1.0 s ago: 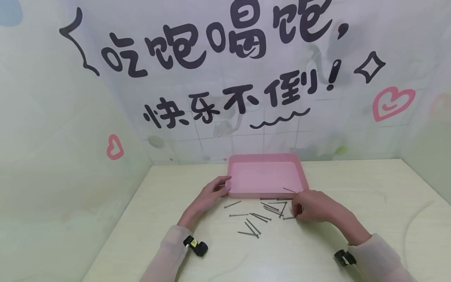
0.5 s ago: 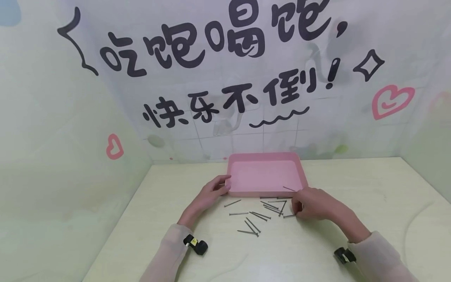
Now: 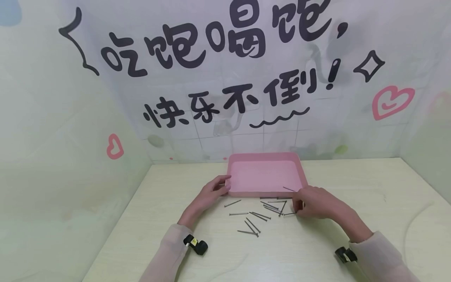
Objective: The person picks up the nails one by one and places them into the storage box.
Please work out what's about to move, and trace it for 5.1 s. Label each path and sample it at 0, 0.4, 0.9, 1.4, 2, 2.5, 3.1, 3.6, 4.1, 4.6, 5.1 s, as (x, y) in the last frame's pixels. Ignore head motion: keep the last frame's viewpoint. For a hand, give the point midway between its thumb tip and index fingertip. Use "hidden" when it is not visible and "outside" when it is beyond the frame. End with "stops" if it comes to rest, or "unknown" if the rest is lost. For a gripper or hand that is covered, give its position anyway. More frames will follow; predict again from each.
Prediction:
thin dark metal nail: (290, 214) (288, 211) (289, 201) (288, 197) (289, 193) (287, 191) (288, 189) (287, 187) stops
right hand: (291, 213) (290, 211) (289, 203) (288, 199) (288, 195) (288, 194) (287, 193) (288, 191) stops

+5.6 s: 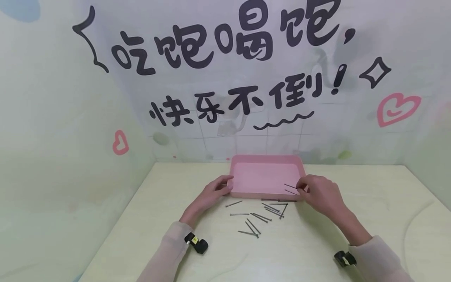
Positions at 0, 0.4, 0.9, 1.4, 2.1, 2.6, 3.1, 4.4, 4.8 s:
right hand: (292, 189) (294, 189) (294, 189) (294, 188) (294, 187) (294, 187) (295, 187) (283, 211) (286, 212)

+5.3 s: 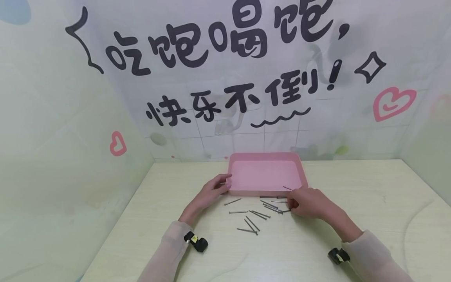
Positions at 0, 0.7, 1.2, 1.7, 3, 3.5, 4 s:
thin dark metal nail: (285, 211) (284, 210) (282, 206) (281, 204) (283, 196) (283, 192) (285, 189)
right hand: (286, 209) (286, 209) (284, 208) (283, 205) (284, 198) (285, 195) (286, 192)

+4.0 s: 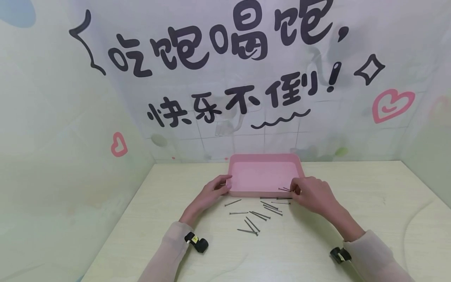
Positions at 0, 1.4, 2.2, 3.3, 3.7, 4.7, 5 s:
right hand: (286, 193) (287, 188) (287, 187) (284, 189) (277, 198) (274, 216) (276, 215)

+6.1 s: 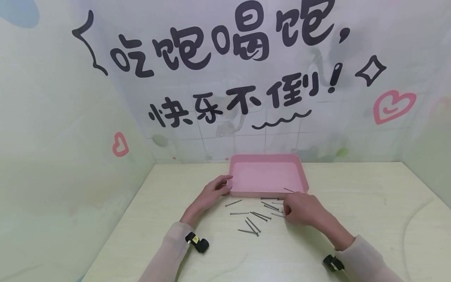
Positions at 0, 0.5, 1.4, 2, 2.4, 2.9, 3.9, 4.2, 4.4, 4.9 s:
thin dark metal nail: (278, 215) (278, 215) (278, 210) (279, 205) (280, 203) (282, 199) (282, 191) (283, 190) stops
right hand: (283, 215) (283, 216) (283, 211) (282, 208) (282, 207) (283, 202) (283, 197) (284, 196) (284, 195) (286, 192)

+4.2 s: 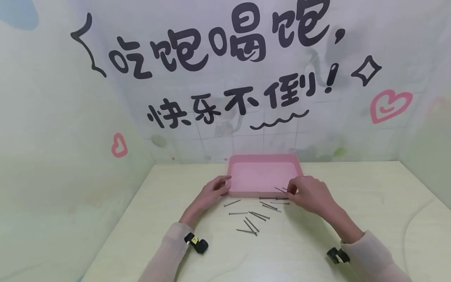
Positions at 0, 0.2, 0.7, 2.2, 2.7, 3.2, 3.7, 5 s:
thin dark metal nail: (280, 190) (281, 189) (283, 187) (283, 181) (284, 181) (283, 181) (283, 181) (287, 186)
right hand: (282, 195) (282, 194) (284, 192) (284, 185) (285, 185) (285, 185) (285, 184) (287, 181)

